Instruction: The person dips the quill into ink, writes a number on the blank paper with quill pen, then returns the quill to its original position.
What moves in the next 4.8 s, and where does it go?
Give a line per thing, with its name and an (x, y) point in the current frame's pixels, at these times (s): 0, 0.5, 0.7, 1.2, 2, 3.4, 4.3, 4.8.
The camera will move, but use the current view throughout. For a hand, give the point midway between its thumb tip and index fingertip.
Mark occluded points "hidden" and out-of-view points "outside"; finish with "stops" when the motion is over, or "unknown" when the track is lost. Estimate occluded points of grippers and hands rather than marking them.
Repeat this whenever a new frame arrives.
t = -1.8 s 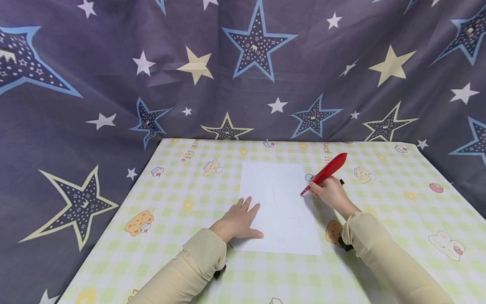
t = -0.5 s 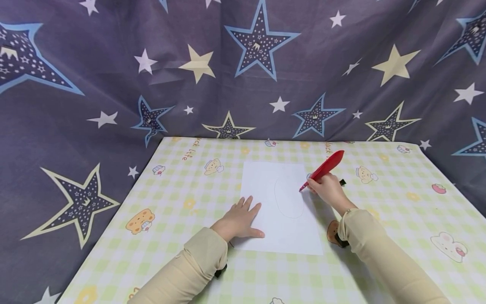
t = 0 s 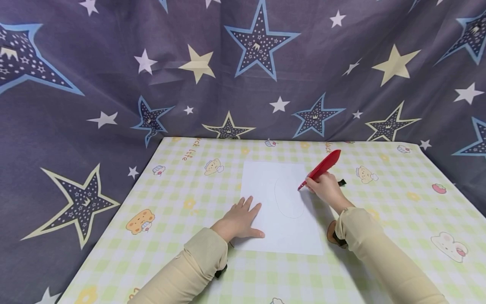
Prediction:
red feather quill pen: (320, 168) (316, 167) (315, 167) (312, 167) (306, 167) (298, 169) (295, 172) (294, 174)
right hand: (300, 181) (297, 180) (296, 180) (294, 180) (288, 179) (281, 181) (278, 184) (277, 185)

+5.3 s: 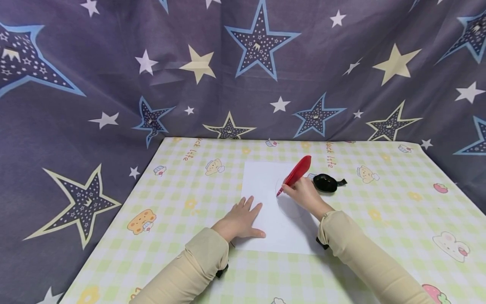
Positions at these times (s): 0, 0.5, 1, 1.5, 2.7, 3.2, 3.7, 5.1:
red feather quill pen: (295, 174) (295, 175) (297, 172) (302, 170) (327, 160) (343, 158) (355, 160) (371, 167)
right hand: (278, 186) (277, 186) (279, 185) (282, 182) (302, 169) (316, 167) (328, 166) (345, 171)

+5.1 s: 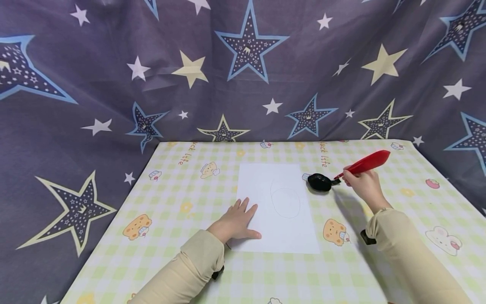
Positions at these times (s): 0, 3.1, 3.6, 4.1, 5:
red feather quill pen: (362, 165) (338, 192) (340, 196) (345, 203) (346, 210)
right hand: (337, 170) (332, 178) (331, 181) (332, 182) (330, 192)

